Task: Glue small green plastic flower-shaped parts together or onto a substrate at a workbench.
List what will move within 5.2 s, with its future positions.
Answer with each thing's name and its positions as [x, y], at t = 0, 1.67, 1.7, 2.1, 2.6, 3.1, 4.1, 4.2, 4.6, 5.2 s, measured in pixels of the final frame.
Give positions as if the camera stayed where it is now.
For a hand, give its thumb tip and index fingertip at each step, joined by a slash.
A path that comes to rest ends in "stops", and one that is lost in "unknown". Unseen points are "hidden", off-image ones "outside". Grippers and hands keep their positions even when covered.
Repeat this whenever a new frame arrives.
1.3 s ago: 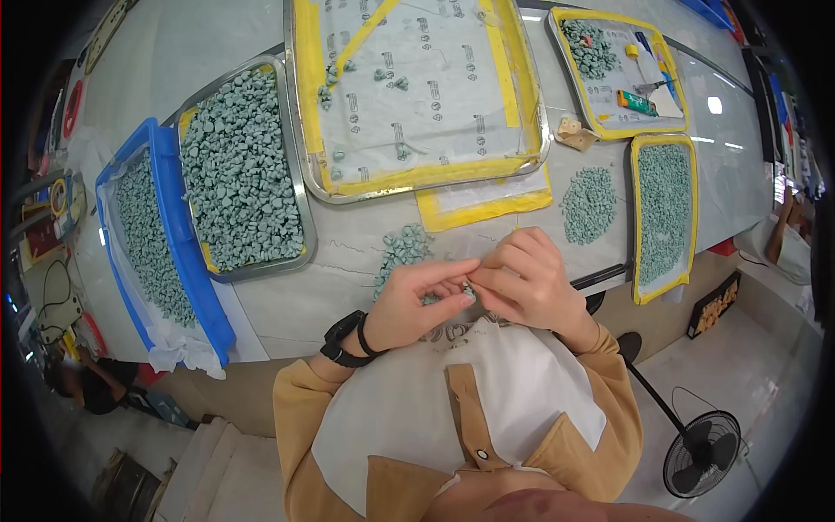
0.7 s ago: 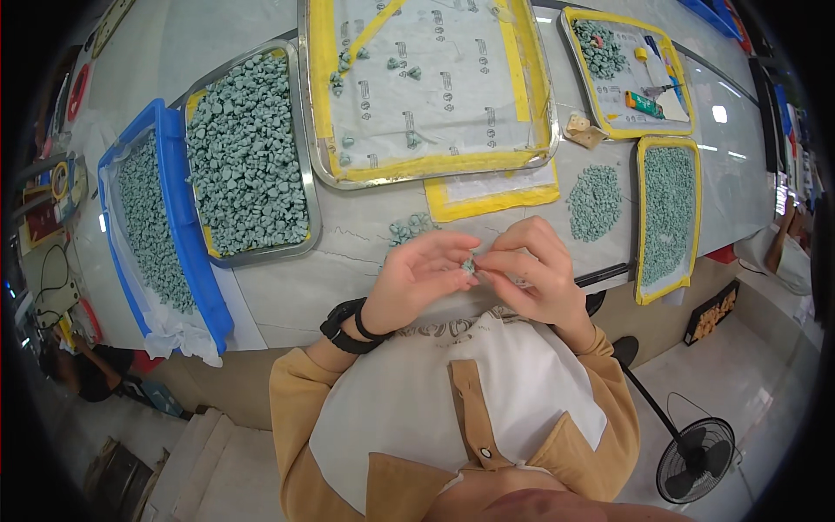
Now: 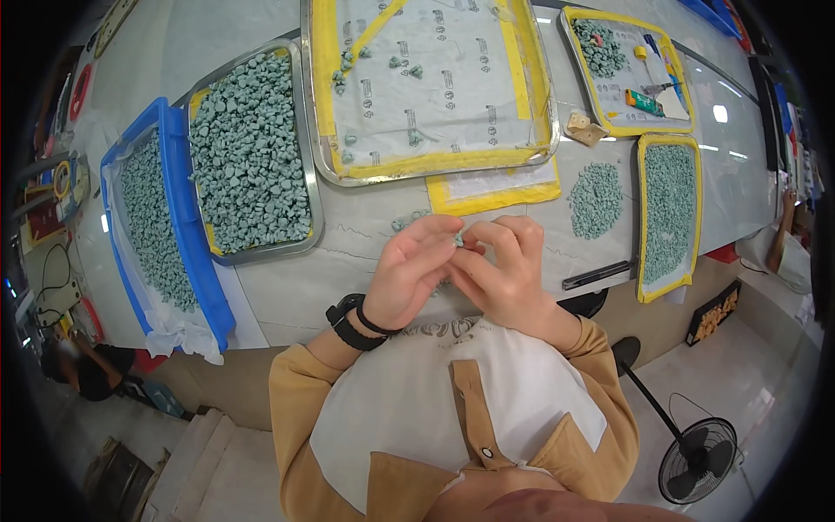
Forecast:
white glue bottle with yellow nozzle: hidden hidden hidden hidden hidden hidden [520, 266] [520, 266] [543, 284] [540, 302]
small green plastic flower: [459, 240] [475, 275] [475, 274] [461, 259] [467, 261] [463, 259] [344, 88] [333, 74] stops
small green plastic flower: hidden hidden hidden hidden hidden hidden hidden hidden [471, 271] [458, 251]
left hand: [443, 245]/[458, 221] [461, 289]/[477, 250] [460, 291]/[476, 251] [457, 275]/[466, 241] [454, 272]/[468, 246] [451, 270]/[464, 246] [460, 255]/[470, 204] [475, 283]/[499, 257] [459, 275]/[473, 261] [445, 263]/[455, 239]
right hand: [455, 264]/[453, 253] [485, 260]/[490, 249] [485, 260]/[490, 250] [488, 267]/[494, 260] [475, 265]/[481, 258] [477, 266]/[486, 256] [530, 255]/[543, 204] [530, 274]/[538, 218] [493, 306]/[512, 256] [531, 322]/[490, 269]

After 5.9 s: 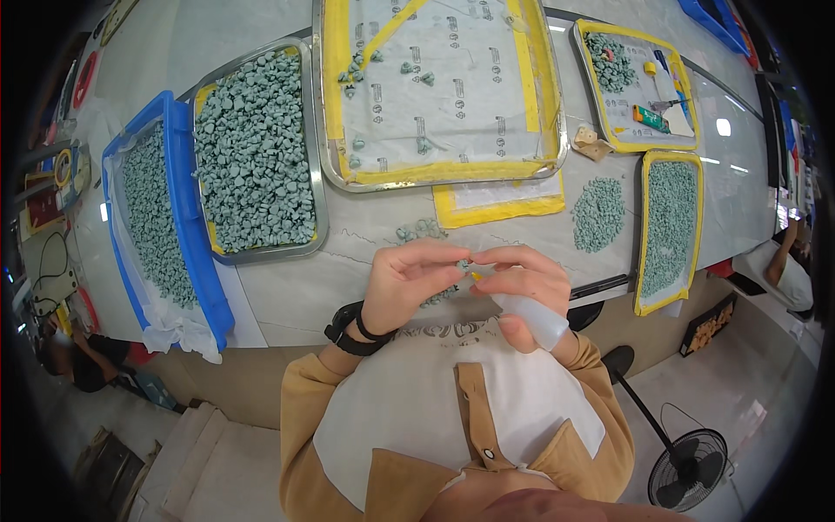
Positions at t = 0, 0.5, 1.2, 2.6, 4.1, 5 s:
white glue bottle with yellow nozzle: [530, 316] [538, 320] [512, 278] stops
right hand: [505, 320]/[486, 282] [512, 322]/[496, 288] [635, 184]/[639, 177] [485, 280]/[493, 275] [481, 277]/[484, 268] [472, 275]/[475, 266]

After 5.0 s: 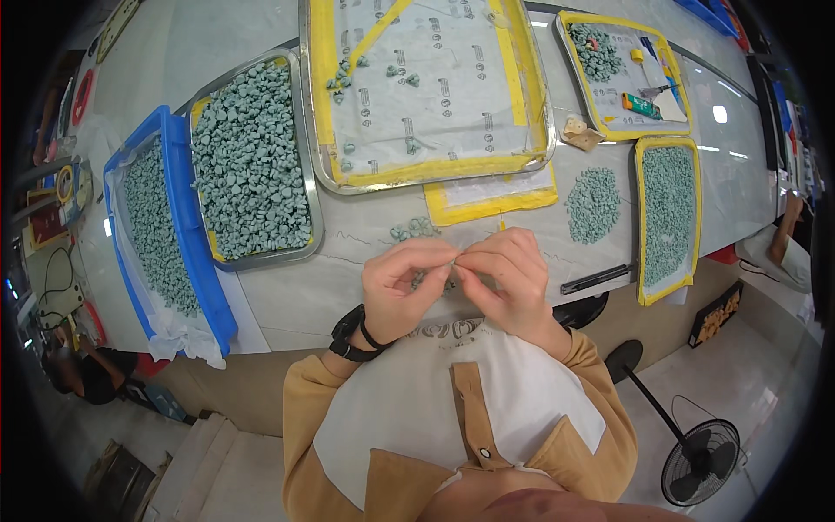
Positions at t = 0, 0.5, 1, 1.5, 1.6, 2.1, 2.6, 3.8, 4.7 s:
white glue bottle with yellow nozzle: [507, 273] [507, 273] [508, 282] [561, 322] [558, 322] [540, 304] [563, 304] [559, 296] [554, 312]
small green plastic flower: [453, 264] [385, 53] stops
small green plastic flower: hidden hidden hidden hidden hidden hidden hidden [451, 227] [465, 255]
left hand: [442, 272]/[449, 254] [407, 204]/[415, 166] [416, 231]/[420, 219] [436, 285]/[446, 267] [441, 284]/[457, 264] [436, 258]/[452, 240] [453, 246]/[463, 230] [438, 237]/[450, 209] [454, 267]/[464, 239]
right hand: [465, 271]/[467, 262] [496, 269]/[507, 219] [493, 315]/[493, 258] [519, 345]/[534, 281] [526, 360]/[522, 290] [508, 333]/[500, 270] [532, 306]/[539, 255] [534, 306]/[525, 247] [524, 318]/[488, 277]

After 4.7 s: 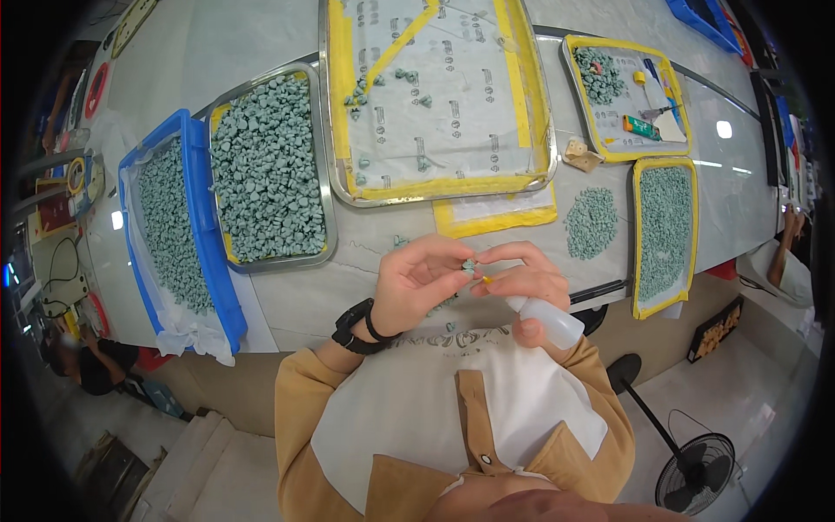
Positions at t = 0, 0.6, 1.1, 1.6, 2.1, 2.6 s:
white glue bottle with yellow nozzle: [545, 318] [546, 315] [547, 314] [512, 286] [485, 279] [485, 279]
small green plastic flower: [468, 266] [470, 269] [469, 267] [443, 245] [460, 256] [481, 289]
left hand: [458, 278]/[468, 252] [459, 282]/[468, 257] [458, 279]/[467, 253] [439, 255]/[441, 232] [451, 264]/[457, 241] [467, 293]/[483, 266]
right hand: [519, 325]/[489, 287] [521, 324]/[489, 283] [516, 314]/[496, 283] [515, 267]/[509, 249] [624, 223]/[627, 216] [564, 282]/[566, 277]

